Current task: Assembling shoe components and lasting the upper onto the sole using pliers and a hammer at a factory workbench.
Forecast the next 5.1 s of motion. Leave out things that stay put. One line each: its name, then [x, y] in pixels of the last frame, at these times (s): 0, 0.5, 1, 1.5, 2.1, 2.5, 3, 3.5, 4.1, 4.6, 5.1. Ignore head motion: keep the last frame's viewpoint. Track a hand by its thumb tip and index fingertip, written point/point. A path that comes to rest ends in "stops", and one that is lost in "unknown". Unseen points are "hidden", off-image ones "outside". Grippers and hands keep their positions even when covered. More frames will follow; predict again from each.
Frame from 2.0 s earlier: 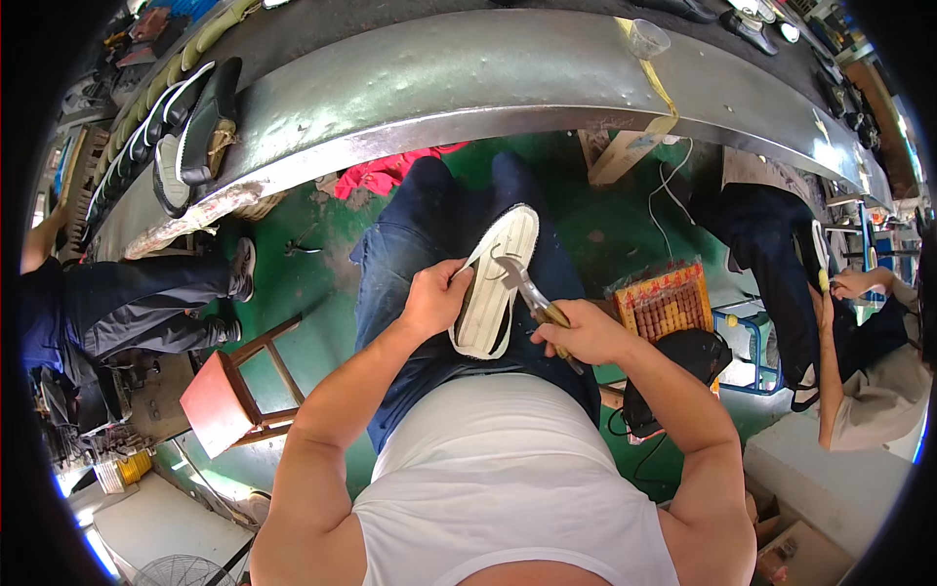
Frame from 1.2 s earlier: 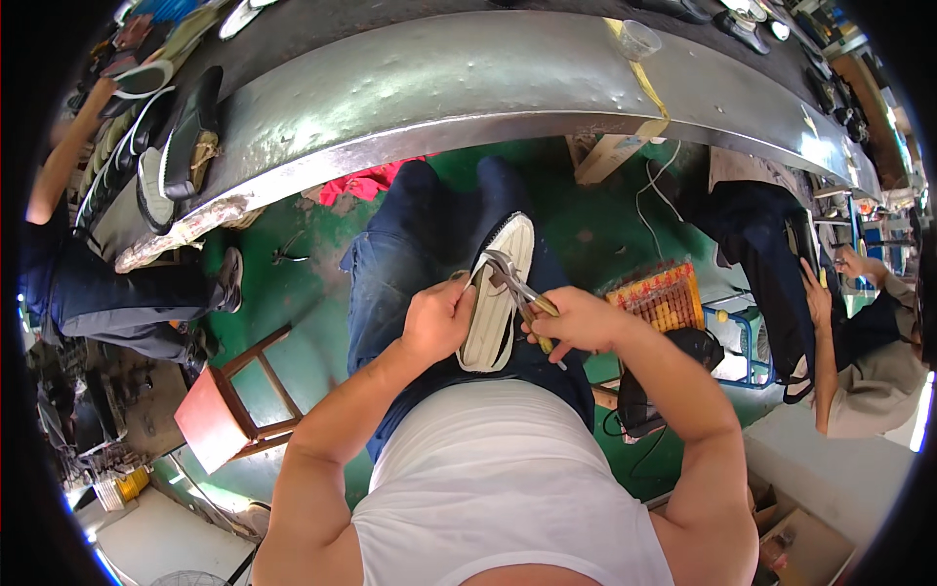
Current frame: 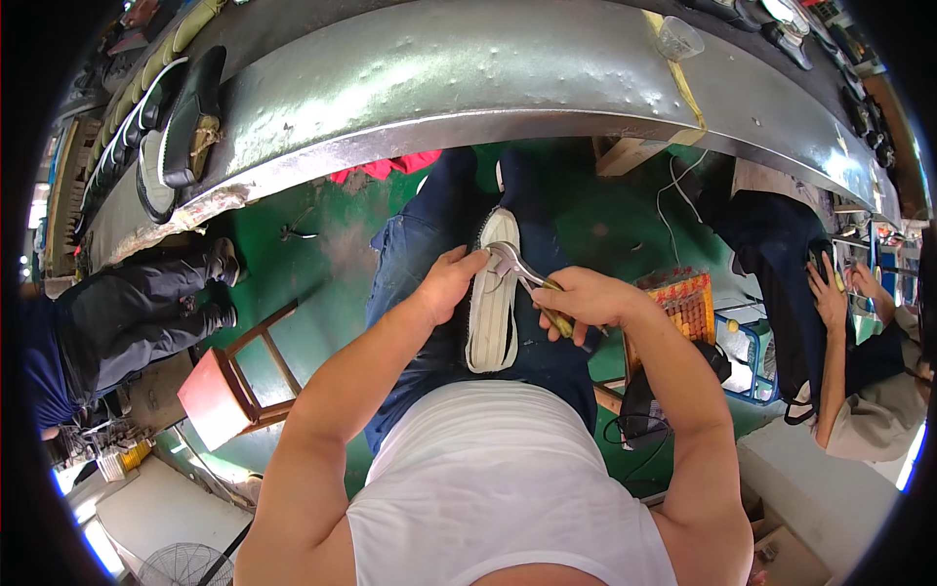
metal lasting pliers with yellow handles: [533, 283] [503, 239] [508, 318] [519, 346] [521, 294] [582, 289] [554, 294] [518, 331] [516, 326] [549, 297] [529, 267]
black shoe with white insole: [493, 292] [494, 295] [490, 296] [496, 292] [499, 284] [472, 271] [484, 298] [497, 304] [499, 287] [509, 290] [499, 291]
left hand: [494, 252]/[480, 249] [493, 259]/[491, 258] [497, 264]/[494, 259] [491, 287]/[466, 259] [496, 315]/[460, 259] [369, 236]/[453, 218] [482, 274]/[465, 279] [478, 350]/[469, 285] [461, 277]/[467, 271] [494, 311]/[506, 277] [488, 310]/[466, 267]
right hand: [533, 297]/[545, 317] [514, 253]/[536, 267] [530, 340]/[541, 321] [536, 362]/[558, 352] [534, 316]/[552, 315] [589, 284]/[568, 307] [550, 330]/[555, 317] [547, 351]/[547, 326] [544, 346]/[549, 329] [567, 330]/[578, 324] [542, 298]/[557, 295]

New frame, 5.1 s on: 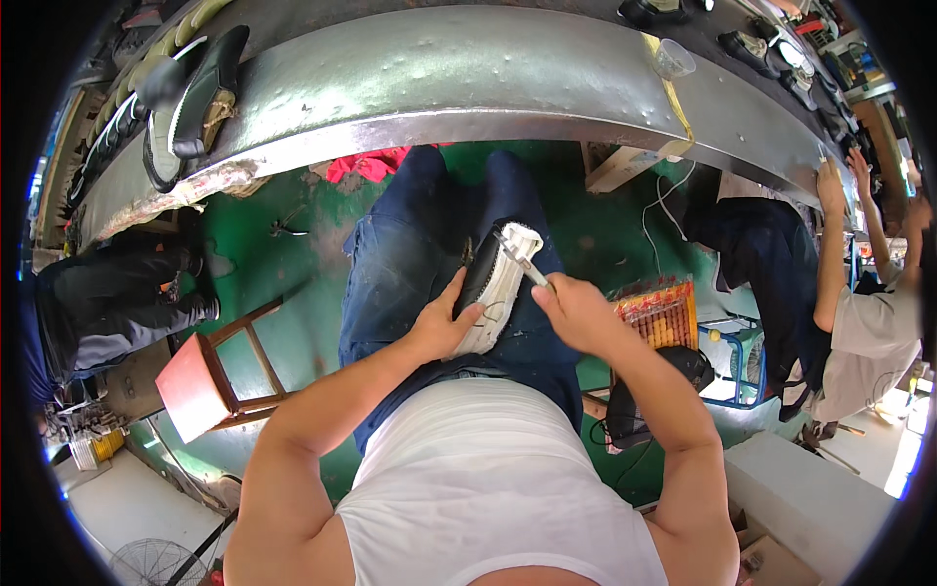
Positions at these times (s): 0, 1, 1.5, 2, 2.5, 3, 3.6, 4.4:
metal lasting pliers with yellow handles: [524, 264] [550, 250] [548, 251] [546, 251] [545, 256] [526, 292] [503, 257] [532, 250]
black shoe with white insole: [492, 289] outside stops
black shoe with white insole: outside outside outside outside [471, 263] [480, 273] [472, 275] [485, 273]
left hand: [482, 305]/[462, 263] outside outside outside [414, 195]/[430, 159] [482, 232]/[479, 192] [452, 235]/[464, 200] [452, 285]/[438, 238]
right hand: [536, 294]/[549, 293] [554, 254]/[543, 269] [548, 262]/[540, 254] [546, 254]/[533, 269] [511, 321]/[508, 290] [523, 328]/[518, 312] [505, 276]/[517, 272] [501, 288]/[521, 277]

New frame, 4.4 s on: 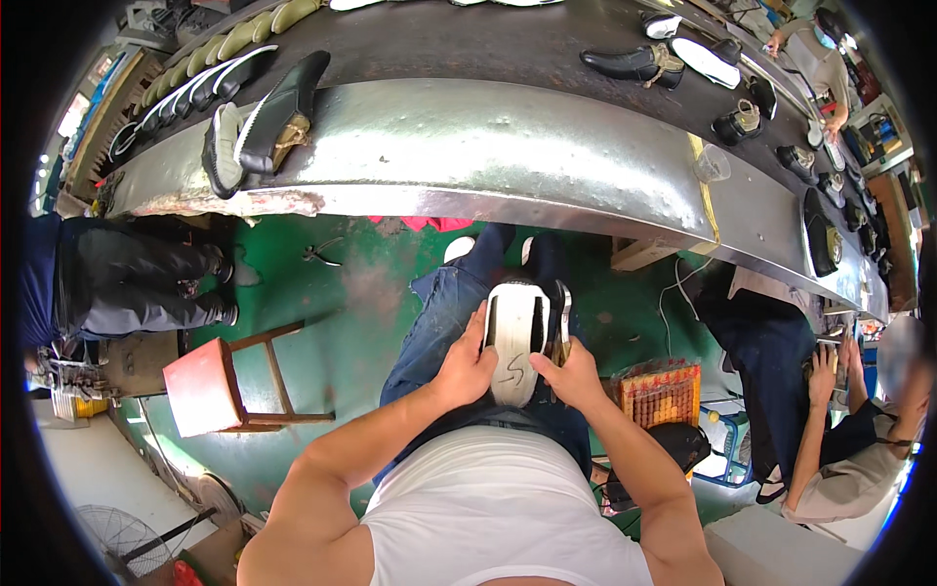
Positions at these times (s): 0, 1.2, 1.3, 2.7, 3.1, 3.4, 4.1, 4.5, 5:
metal lasting pliers with yellow handles: [564, 325] [531, 362] [536, 356] [592, 347] [560, 361] [554, 360] [540, 357] [576, 349] [552, 378]
black shoe with white insole: [515, 338] [522, 332] [521, 331] [521, 309] [513, 342] [525, 347] [517, 342] stops
left hand: [488, 348]/[481, 303] [491, 314]/[491, 311] [492, 314]/[491, 307] [526, 287]/[510, 243] [501, 347]/[500, 323] [510, 337]/[504, 342] [522, 317]/[515, 310] [529, 325]/[511, 315] [541, 330]/[499, 310]
right hand: [532, 356]/[550, 348] [543, 388]/[552, 374] [553, 383]/[559, 362] [590, 359]/[578, 363] [566, 394]/[568, 390] [559, 388]/[556, 389] [534, 375]/[532, 388] [580, 373]/[577, 378] [567, 398]/[572, 384]

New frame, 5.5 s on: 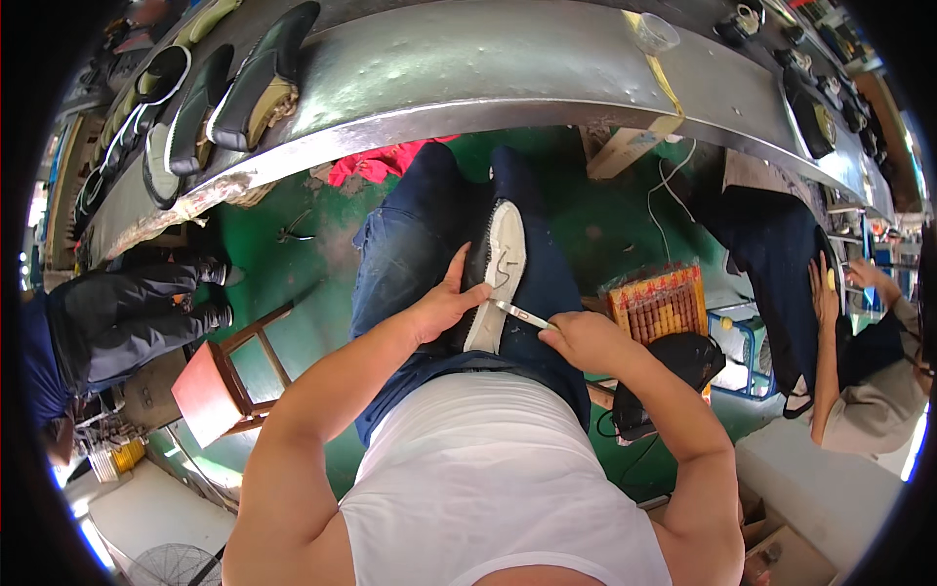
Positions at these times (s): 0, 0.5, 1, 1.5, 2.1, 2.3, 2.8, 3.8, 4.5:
metal lasting pliers with yellow handles: [523, 315] [530, 311] [515, 302] [558, 289] [551, 294] [553, 291] [549, 286] [569, 258] [489, 271]
black shoe with white insole: [495, 277] [498, 276] [490, 279] [454, 212] outside stops
black shoe with white insole: [262, 81] [262, 81] [262, 81] [262, 81] [262, 81] [262, 81] [289, 43] [475, 271] [452, 271]
left hand: [494, 290]/[473, 246] [485, 309]/[461, 262] [484, 342]/[456, 274] [459, 181]/[460, 178] outside outside [303, 52]/[242, 49] [525, 218]/[497, 182] [436, 221]/[437, 191]
right hand: [543, 336]/[557, 334] [550, 328]/[567, 336] [533, 323]/[548, 323] [568, 297]/[555, 316] [559, 298]/[548, 320] [564, 296]/[552, 318] [559, 290]/[551, 313] [565, 276]/[560, 282] [488, 303]/[484, 301]

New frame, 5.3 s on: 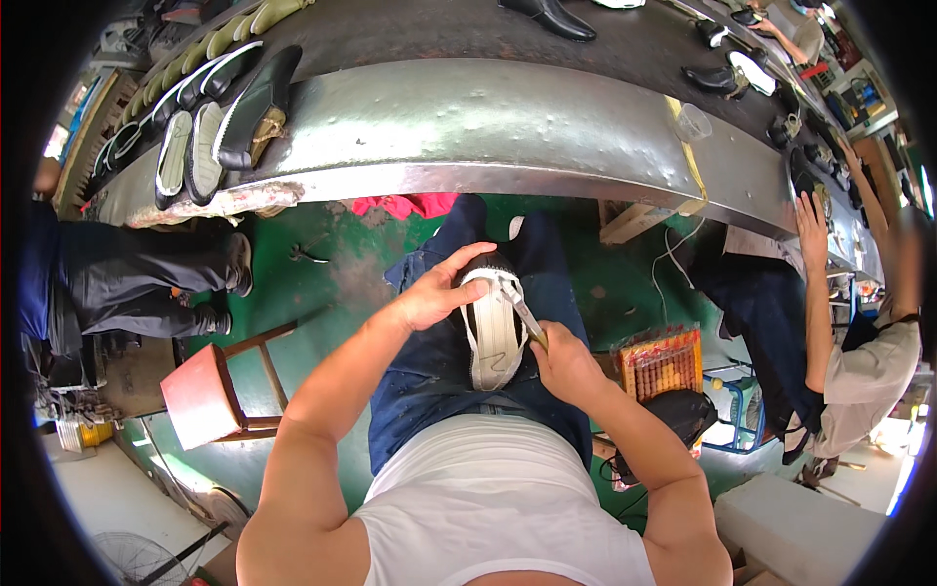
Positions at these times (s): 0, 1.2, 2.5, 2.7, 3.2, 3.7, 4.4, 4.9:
metal lasting pliers with yellow handles: [526, 315] [553, 336] [590, 307] [585, 338] [545, 344] [552, 343] [534, 331] [540, 332]
black shoe with white insole: [492, 322] [515, 328] [526, 329] [513, 328] [526, 330] [526, 330] [513, 330] [520, 324]
left hand: [486, 285]/[495, 247] [499, 305]/[508, 296] [517, 323]/[513, 282] [505, 328]/[494, 289] [509, 318]/[504, 317] [508, 318]/[505, 318] [492, 307]/[511, 302] [507, 312]/[509, 277]
right hand: [532, 344]/[538, 325] [531, 346]/[526, 324] [568, 348]/[564, 331] [574, 365]/[570, 353] [542, 366]/[543, 371] [552, 360]/[552, 365] [547, 356]/[556, 350] [534, 348]/[536, 361]

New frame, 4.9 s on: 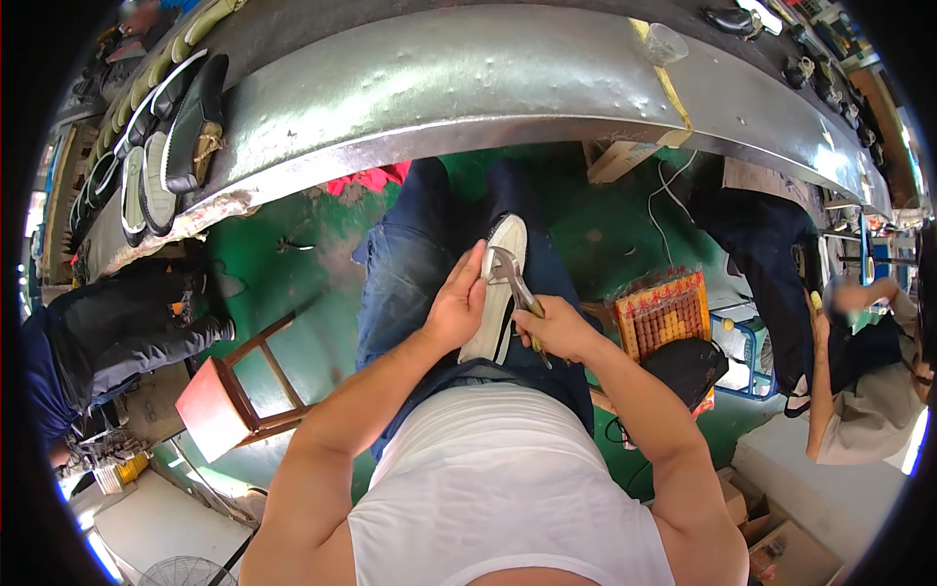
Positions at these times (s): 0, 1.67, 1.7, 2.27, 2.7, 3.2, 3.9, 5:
metal lasting pliers with yellow handles: [521, 294] [579, 296] [580, 295] [534, 321] [515, 320] [520, 289] [524, 263] [575, 288]
black shoe with white insole: [495, 290] [480, 289] [487, 296] [497, 293] [495, 295] [499, 284] [495, 286] outside
left hand: [483, 279]/[479, 241] [389, 241]/[465, 237] [374, 246]/[459, 242] [490, 333]/[478, 275] [456, 287]/[474, 284] [468, 287]/[466, 261] [485, 306]/[486, 264] [371, 6]/outside
right hand: [516, 313]/[522, 326] [583, 288]/[564, 306] [584, 287]/[564, 305] [552, 348]/[555, 326] [551, 345]/[554, 335] [547, 307]/[543, 277] [531, 284]/[550, 281] [564, 311]/[581, 300]

